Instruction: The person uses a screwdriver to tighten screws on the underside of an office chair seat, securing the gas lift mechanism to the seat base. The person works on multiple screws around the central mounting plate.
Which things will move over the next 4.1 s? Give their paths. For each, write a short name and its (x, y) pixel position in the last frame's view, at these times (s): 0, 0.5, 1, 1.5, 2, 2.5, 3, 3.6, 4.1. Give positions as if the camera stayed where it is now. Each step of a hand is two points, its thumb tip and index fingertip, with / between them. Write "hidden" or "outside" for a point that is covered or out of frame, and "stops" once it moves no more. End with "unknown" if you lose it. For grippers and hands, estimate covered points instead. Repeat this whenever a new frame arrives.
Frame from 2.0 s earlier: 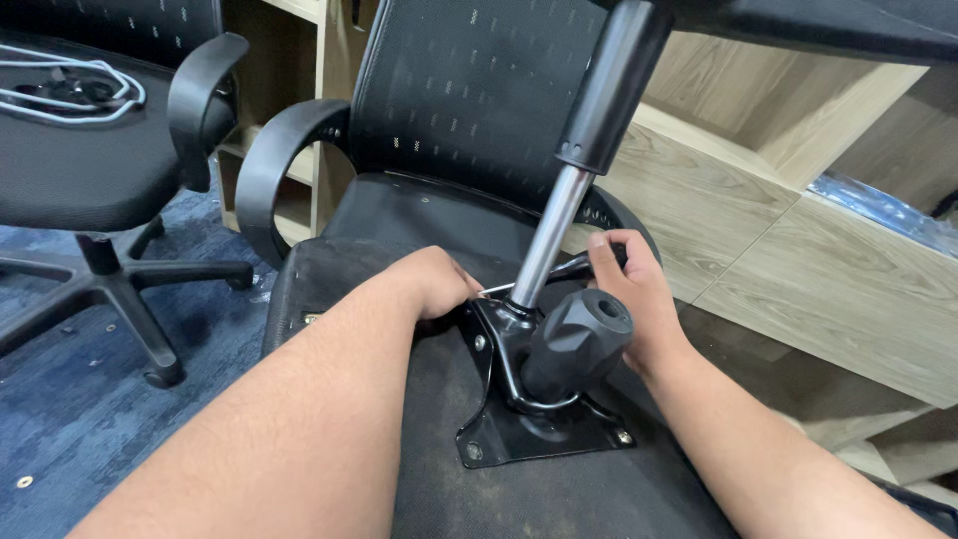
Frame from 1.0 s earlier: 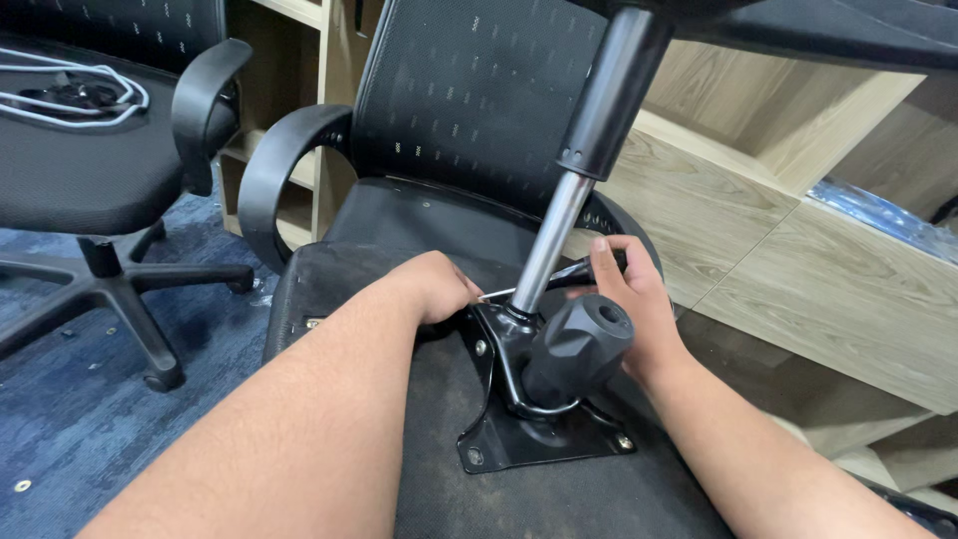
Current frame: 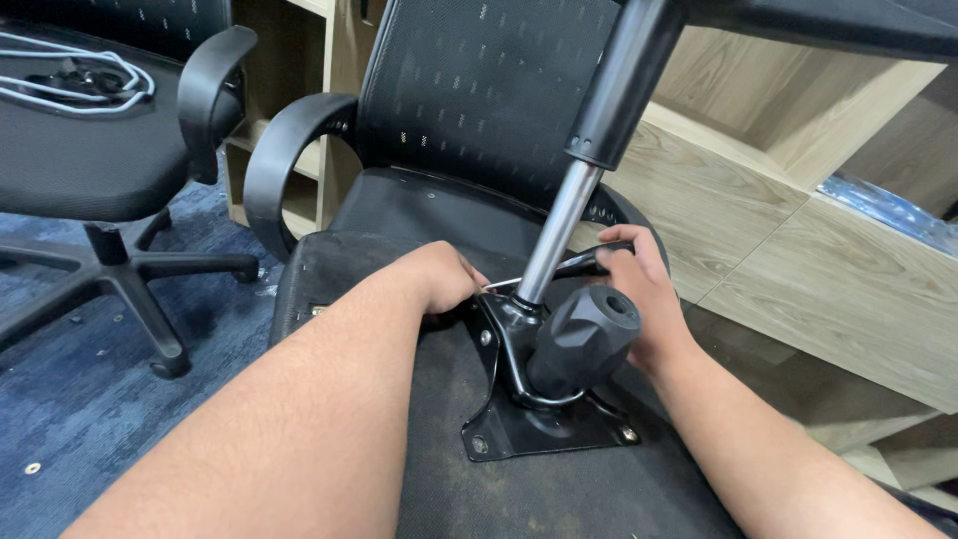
right hand: (605, 255)/(602, 240) (586, 246)/(589, 241) (605, 251)/(611, 234) (603, 244)/(595, 246) (596, 241)/(596, 237) (607, 258)/(604, 238) (599, 245)/(599, 242) (605, 261)/(604, 239) (594, 243)/(595, 244)

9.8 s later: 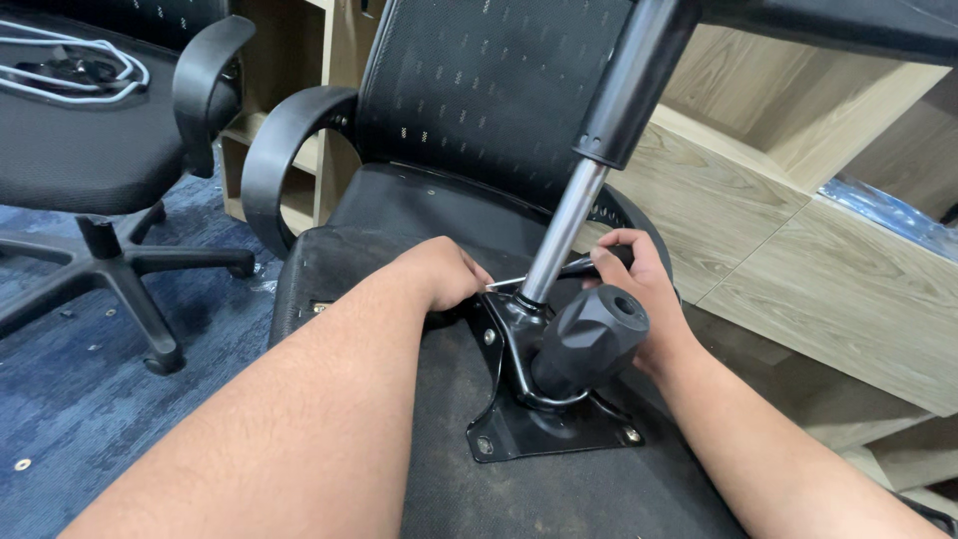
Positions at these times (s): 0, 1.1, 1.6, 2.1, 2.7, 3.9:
right hand: (599, 254)/(601, 244) (602, 241)/(602, 231) (612, 244)/(603, 230) (601, 236)/(593, 238) (617, 231)/(600, 240) (597, 239)/(596, 237)

